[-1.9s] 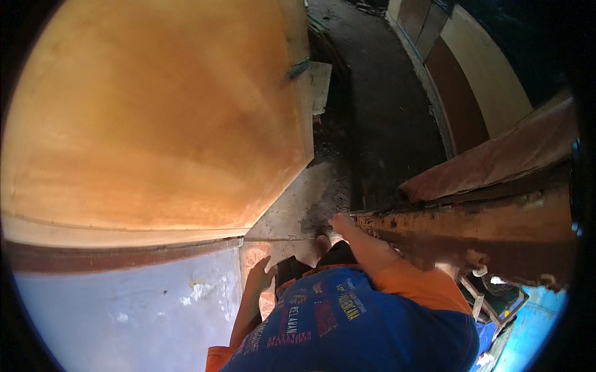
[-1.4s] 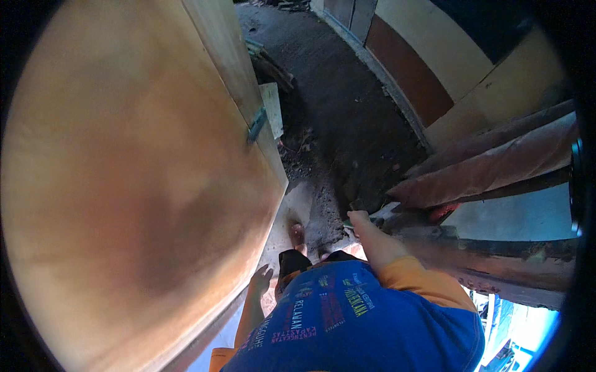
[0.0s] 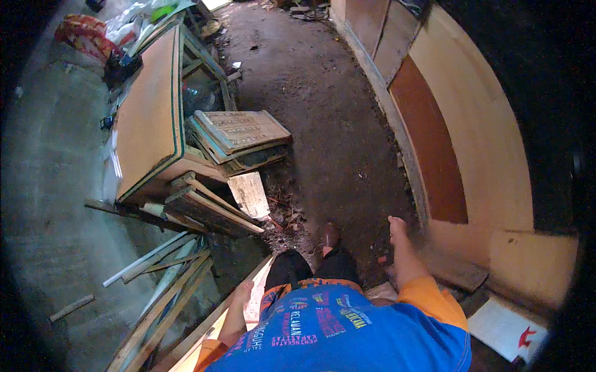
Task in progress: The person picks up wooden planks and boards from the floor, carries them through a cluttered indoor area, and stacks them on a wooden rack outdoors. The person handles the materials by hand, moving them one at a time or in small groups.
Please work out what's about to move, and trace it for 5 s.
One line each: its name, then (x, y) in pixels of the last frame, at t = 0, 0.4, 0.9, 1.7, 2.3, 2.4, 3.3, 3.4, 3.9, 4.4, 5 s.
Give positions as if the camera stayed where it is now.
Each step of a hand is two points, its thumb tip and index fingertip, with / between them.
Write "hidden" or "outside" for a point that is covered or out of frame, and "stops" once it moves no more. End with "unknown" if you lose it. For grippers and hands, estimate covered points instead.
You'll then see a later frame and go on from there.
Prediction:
pair of studded wooden boards with blue edge: (242, 129) (242, 129) (238, 132) (233, 126) (255, 101) (255, 99) (272, 105) (271, 104) (263, 126) (254, 222) (256, 297)
pair of studded wooden boards with blue edge: (210, 144) (210, 144) (214, 152) (214, 148) (241, 113) (242, 114) (263, 137) (266, 149) (326, 243) (370, 278) (366, 298)
left hand: (252, 282)/(252, 284) (243, 199)/(237, 200) (234, 156)/(215, 161) (233, 150)/(211, 153) (258, 123)/(240, 122) (257, 120)/(241, 121) (281, 133)/(268, 154) (288, 144)/(274, 171) (355, 222)/(354, 238) (392, 258)/(396, 272) (389, 280)/(397, 292)
right hand: (388, 216)/(388, 218) (387, 201)/(391, 201) (370, 132)/(373, 134) (299, 88)/(304, 89) (240, 115)/(250, 107) (239, 114)/(247, 109) (269, 96)/(268, 94) (274, 93)/(271, 91) (266, 115)/(251, 110) (249, 210)/(234, 213) (250, 302)/(241, 298)

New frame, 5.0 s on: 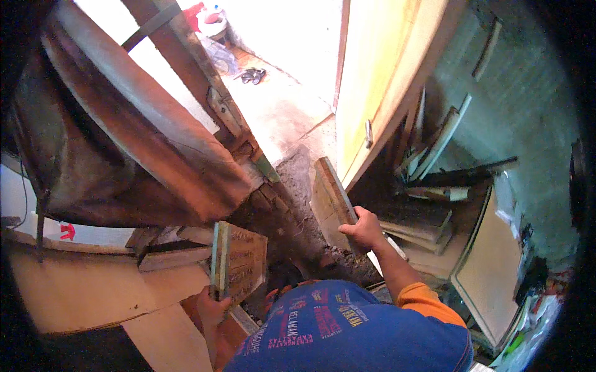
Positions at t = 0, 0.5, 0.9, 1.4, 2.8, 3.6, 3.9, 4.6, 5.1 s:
pair of studded wooden boards with blue edge: (335, 205) (310, 151) (319, 118) (329, 109) (279, 39) (246, 34) (236, 28) (218, 24) (186, 29)
pair of studded wooden boards with blue edge: (237, 262) (235, 229) (244, 189) (267, 126) (232, 83) (203, 80) (193, 75) (174, 67) (165, 77)
left hand: (231, 300)/(217, 288) (231, 261)/(220, 248) (237, 223)/(227, 209) (255, 150)/(248, 144) (238, 88)/(229, 94) (207, 82)/(202, 87) (196, 77)/(191, 81) (175, 66)/(171, 70) (165, 77)/(162, 81)
right hand: (341, 228)/(350, 215) (328, 158)/(334, 152) (329, 124)/(335, 120) (332, 123)/(341, 119) (284, 39)/(287, 40) (248, 31)/(253, 32) (239, 23)/(243, 25) (215, 24)/(215, 26) (185, 29)/(187, 31)

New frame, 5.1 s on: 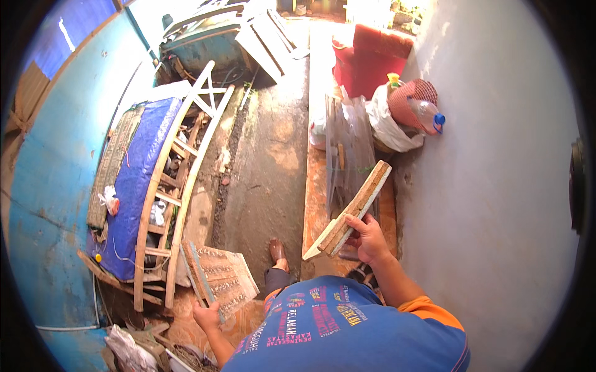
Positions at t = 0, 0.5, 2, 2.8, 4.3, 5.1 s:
pair of studded wooden boards with blue edge: (351, 211) (281, 123) (288, 28) (307, 14) (286, 27) (280, 30)
pair of studded wooden boards with blue edge: (220, 279) (192, 212) (239, 64) (268, 31) (277, 16) (281, 18)
left hand: (215, 303)/(206, 299) (187, 229)/(175, 229) (229, 60)/(225, 60) (261, 24)/(257, 24) (280, 6)/(274, 8) (283, 9)/(278, 12)
right hand: (348, 217)/(349, 213) (278, 120)/(283, 119) (288, 24)/(292, 26) (306, 11)/(308, 13) (280, 25)/(283, 27) (290, 16)/(292, 22)

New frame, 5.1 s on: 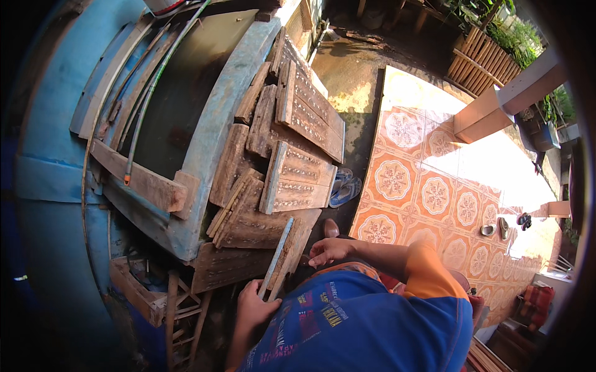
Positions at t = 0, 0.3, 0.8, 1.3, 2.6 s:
pair of studded wooden boards with blue edge: (282, 258) (317, 230) (352, 176) (366, 123) (330, 101)
left hand: (279, 300)/(266, 285) (304, 286)/(289, 264) (240, 198)/(227, 183) (209, 148)/(194, 142) (214, 152)/(197, 144)
right hand: (311, 264)/(313, 261) (295, 273)/(296, 262) (350, 197)/(351, 189) (364, 113)/(366, 111) (346, 169)/(355, 165)

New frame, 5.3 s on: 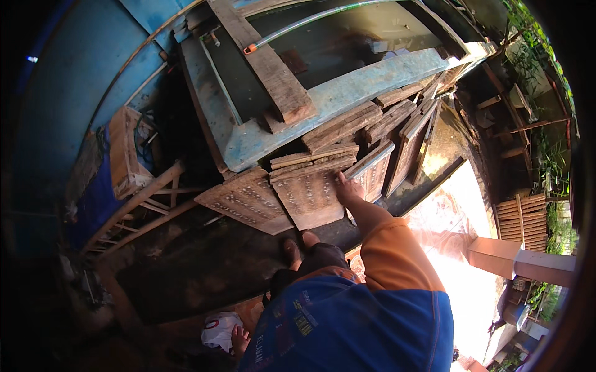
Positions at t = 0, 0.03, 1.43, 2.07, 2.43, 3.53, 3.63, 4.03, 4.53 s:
left hand: (244, 323)/(241, 319) (245, 324)/(242, 320) (255, 335)/(260, 332) (199, 335)/(205, 334) (143, 337)/(142, 337) (116, 355)/(114, 347) (114, 354)/(112, 346) (123, 364)/(122, 355) outside/(134, 371)
right hand: (341, 186)/(340, 175) (343, 186)/(340, 174) (211, 252)/(216, 249) (146, 255)/(154, 258) (100, 296)/(110, 312) (108, 353)/(111, 354) (110, 351)/(110, 354) (118, 328)/(120, 323) (118, 321)/(117, 317)

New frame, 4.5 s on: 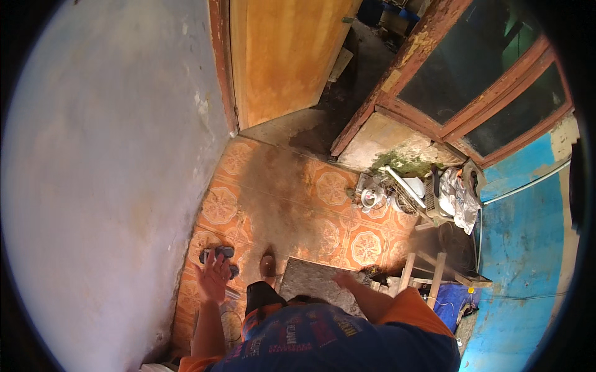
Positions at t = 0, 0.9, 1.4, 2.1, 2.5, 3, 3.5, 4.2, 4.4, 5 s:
left hand: (193, 264)/(213, 251) (229, 188)/(224, 201) (237, 145)/(239, 154) (273, 74)/(270, 78) (285, 65)/(284, 72) (303, 69)/(294, 74) (336, 64)/(329, 70) (370, 47)/(365, 50) (371, 47)/(366, 50) (359, 45)/(350, 45)
right hand: (329, 285)/(334, 280) (338, 183)/(340, 192) (338, 146)/(337, 150) (340, 107)/(339, 113) (354, 110)/(352, 115) (374, 113)/(373, 115) (408, 92)/(407, 94) (415, 90)/(416, 92) (412, 86)/(413, 88) (410, 67)/(411, 70)

